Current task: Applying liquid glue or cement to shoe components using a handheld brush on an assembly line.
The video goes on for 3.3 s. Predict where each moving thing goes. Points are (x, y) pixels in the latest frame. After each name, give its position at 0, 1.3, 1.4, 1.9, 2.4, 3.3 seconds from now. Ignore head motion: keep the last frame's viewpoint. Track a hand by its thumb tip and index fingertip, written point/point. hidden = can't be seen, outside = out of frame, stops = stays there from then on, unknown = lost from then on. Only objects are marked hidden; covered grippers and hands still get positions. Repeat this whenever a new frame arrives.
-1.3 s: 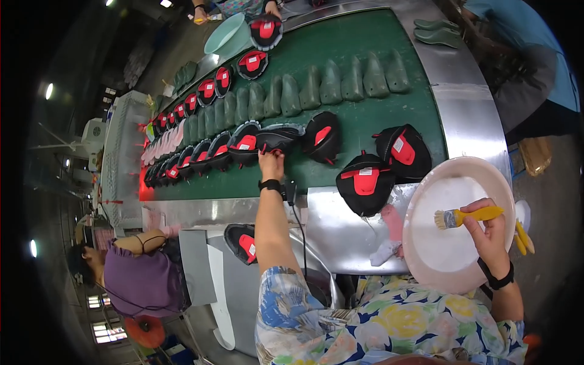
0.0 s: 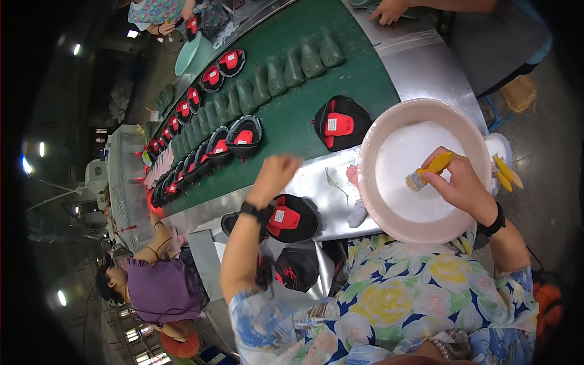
yellow-handled glue brush: (431, 170) (444, 132) (436, 139) (437, 144) (448, 160) (438, 177)
black and red shoe upper: (341, 123) (335, 195) (357, 196) (362, 153) (367, 185) (373, 196)
left hand: (302, 167)/(293, 167) (295, 170)/(296, 148) (325, 169)/(323, 143) (341, 159)/(325, 130) (335, 172)/(340, 146) (391, 206)/(387, 170)
right hand: (427, 176)/(430, 171) (436, 147)/(445, 136) (428, 157)/(440, 146) (432, 149)/(435, 147) (443, 171)/(449, 157) (435, 187)/(435, 177)

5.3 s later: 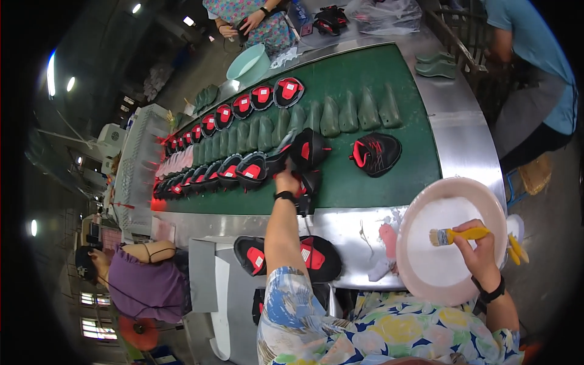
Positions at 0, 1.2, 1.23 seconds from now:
black and red shoe upper: (281, 155) (266, 171) (266, 171)
left hand: (290, 176)/(291, 160) (303, 143)/(279, 129) (306, 145)/(281, 132)

